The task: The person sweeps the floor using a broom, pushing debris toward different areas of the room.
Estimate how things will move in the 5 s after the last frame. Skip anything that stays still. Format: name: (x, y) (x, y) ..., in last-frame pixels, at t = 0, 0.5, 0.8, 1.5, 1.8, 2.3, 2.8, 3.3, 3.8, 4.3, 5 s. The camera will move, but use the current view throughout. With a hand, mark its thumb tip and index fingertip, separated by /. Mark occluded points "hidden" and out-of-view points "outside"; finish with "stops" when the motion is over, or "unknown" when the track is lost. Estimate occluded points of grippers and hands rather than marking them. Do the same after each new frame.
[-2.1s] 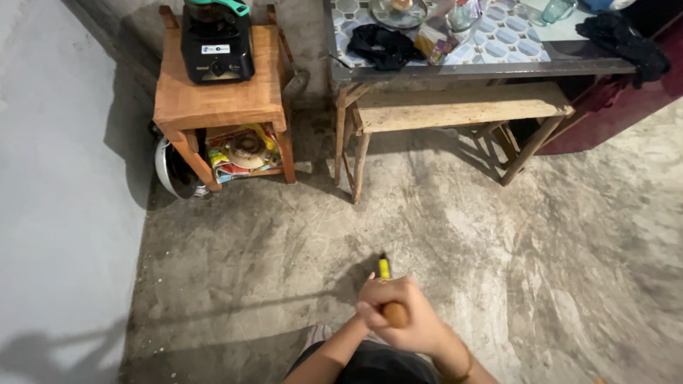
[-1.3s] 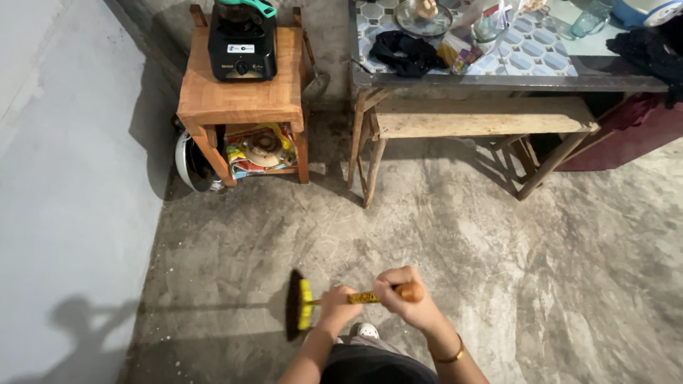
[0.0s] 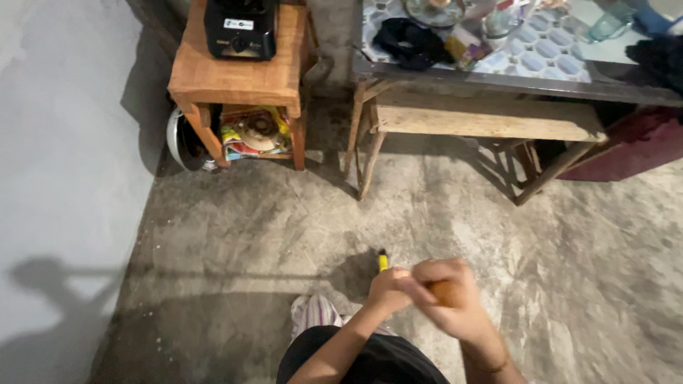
yellow broom with leopard-print handle: (399, 275) (308, 243) (296, 247) (352, 261) (358, 259) (352, 250) (317, 262) (337, 272) (358, 268) (352, 264) (340, 263)
left hand: (423, 282)/(411, 288) (322, 240)/(313, 247) (308, 252)/(308, 249) (374, 281)/(374, 273) (390, 277)/(386, 280) (371, 249)/(367, 250) (324, 271)/(328, 266) (359, 278)/(356, 277) (379, 281)/(376, 281) (367, 257)/(355, 267) (354, 270)/(354, 267)
right hand: (405, 283)/(416, 297) (355, 232)/(369, 250) (317, 237)/(328, 254) (325, 257)/(342, 268) (319, 267)/(335, 275) (392, 256)/(409, 270) (332, 255)/(346, 271) (314, 275)/(330, 287) (304, 291)/(320, 293) (384, 267)/(396, 281) (338, 258)/(361, 272)

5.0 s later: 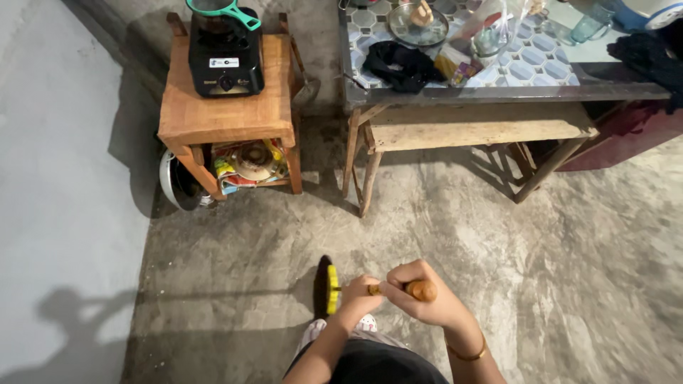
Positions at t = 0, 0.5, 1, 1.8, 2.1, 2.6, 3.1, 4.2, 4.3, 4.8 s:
yellow broom with leopard-print handle: (374, 289) (381, 284) (397, 270) (336, 244) (357, 240) (378, 228) (349, 227) (359, 243) (362, 243) (385, 233)
left hand: (382, 292)/(382, 289) (409, 296)/(407, 293) (423, 286)/(414, 283) (341, 249)/(343, 243) (375, 253)/(375, 246) (404, 253)/(402, 251) (360, 231)/(349, 236) (377, 255)/(374, 255) (382, 255)/(381, 254) (389, 246)/(391, 239)
right hand: (383, 288)/(409, 301) (370, 307)/(391, 312) (383, 283)/(391, 297) (357, 228)/(363, 241) (343, 235)/(360, 244) (350, 232)/(360, 237) (388, 206)/(396, 219) (358, 233)/(374, 244) (356, 236)/(372, 247) (340, 246)/(355, 249)

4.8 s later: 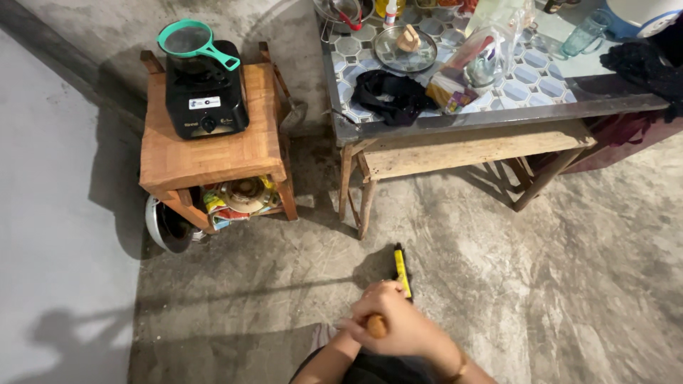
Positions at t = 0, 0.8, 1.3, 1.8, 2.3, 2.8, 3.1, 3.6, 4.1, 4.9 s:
yellow broom with leopard-print handle: (397, 292) (357, 297) (380, 293) (394, 279) (365, 281) (362, 289) (375, 292) (388, 281) (378, 281) (372, 285)
left hand: (401, 298)/(402, 288) (363, 299)/(361, 300) (406, 301)/(403, 299) (412, 302)/(408, 303) (366, 279)/(369, 276) (371, 291)/(367, 293) (393, 295)/(384, 290) (399, 281)/(406, 285) (390, 269)/(378, 273) (389, 285)/(383, 284)
right hand: (347, 328)/(365, 331) (387, 284)/(401, 303) (375, 304)/(394, 316) (354, 316)/(372, 318) (450, 270)/(435, 275) (382, 268)/(394, 291) (377, 280)/(394, 296) (355, 296)/(375, 307) (416, 262)/(425, 282) (375, 269)/(393, 286)

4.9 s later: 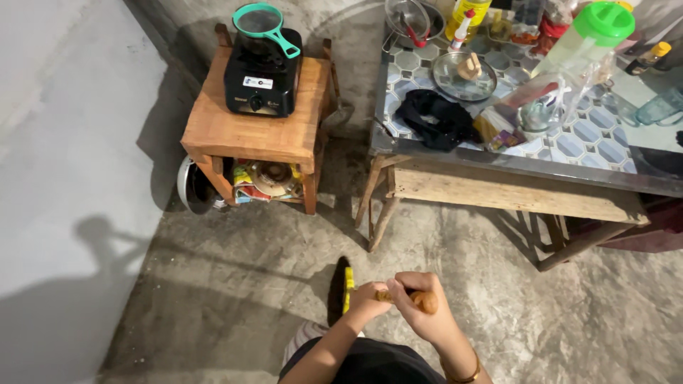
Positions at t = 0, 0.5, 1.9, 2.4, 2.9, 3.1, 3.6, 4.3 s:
yellow broom with leopard-print handle: (381, 295) (404, 267) (346, 201) (356, 202) (391, 233) (415, 236) (446, 248) (470, 190)
left hand: (397, 297)/(391, 295) (426, 284)/(425, 280) (357, 229)/(360, 231) (369, 232)/(369, 233) (395, 254)/(397, 257) (419, 258)/(419, 260) (440, 265)/(437, 267) (463, 211)/(458, 212)
right hand: (389, 283)/(404, 303) (394, 266)/(398, 276) (355, 173)/(351, 188) (354, 184)/(362, 202) (410, 218)/(409, 238) (417, 222)/(428, 244) (501, 248)/(497, 273) (544, 210)/(515, 218)

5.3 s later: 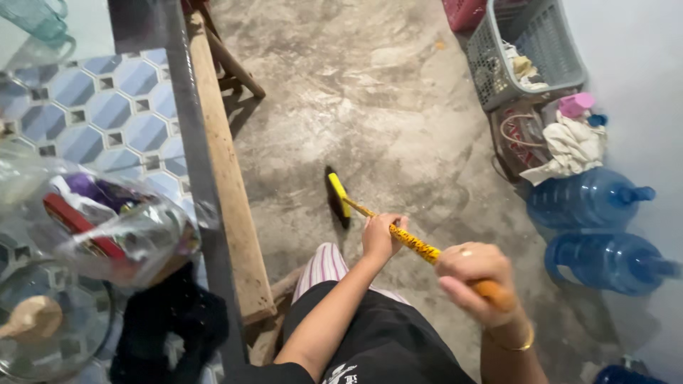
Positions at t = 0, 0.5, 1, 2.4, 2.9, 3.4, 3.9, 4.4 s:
yellow broom with leopard-print handle: (400, 234) (457, 292) (411, 267) (410, 286) (392, 262) (396, 246) (430, 291) (400, 268)
left hand: (407, 219)/(402, 221) (448, 275)/(441, 255) (399, 241)/(400, 231) (400, 277)/(408, 249) (387, 248)/(384, 225) (385, 230)/(388, 212) (424, 284)/(427, 278) (395, 248)/(392, 237)
right hand: (437, 282)/(460, 294) (625, 305)/(626, 329) (461, 318)/(489, 336) (453, 301)/(474, 328) (451, 302)/(458, 322) (471, 300)/(478, 325) (466, 275)/(489, 310) (455, 310)/(472, 335)

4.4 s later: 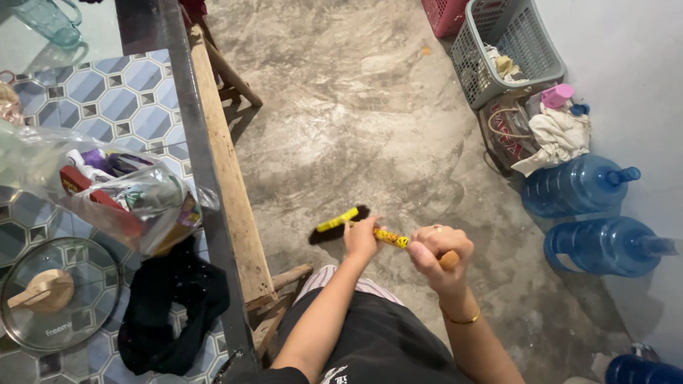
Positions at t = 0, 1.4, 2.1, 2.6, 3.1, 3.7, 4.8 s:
yellow broom with leopard-print handle: (382, 235) (395, 254) (364, 210) (327, 174) (347, 249) (352, 248) (362, 253)
left hand: (385, 229)/(382, 219) (393, 260)/(397, 232) (362, 215)/(367, 198) (334, 188)/(341, 177) (358, 285)/(361, 281) (350, 274)/(357, 268) (358, 266)/(368, 263)
right hand: (414, 243)/(432, 265) (430, 249)/(448, 276) (399, 212)/(411, 232) (332, 171)/(337, 186) (350, 284)/(345, 295) (358, 238)/(353, 250) (414, 320)/(385, 336)

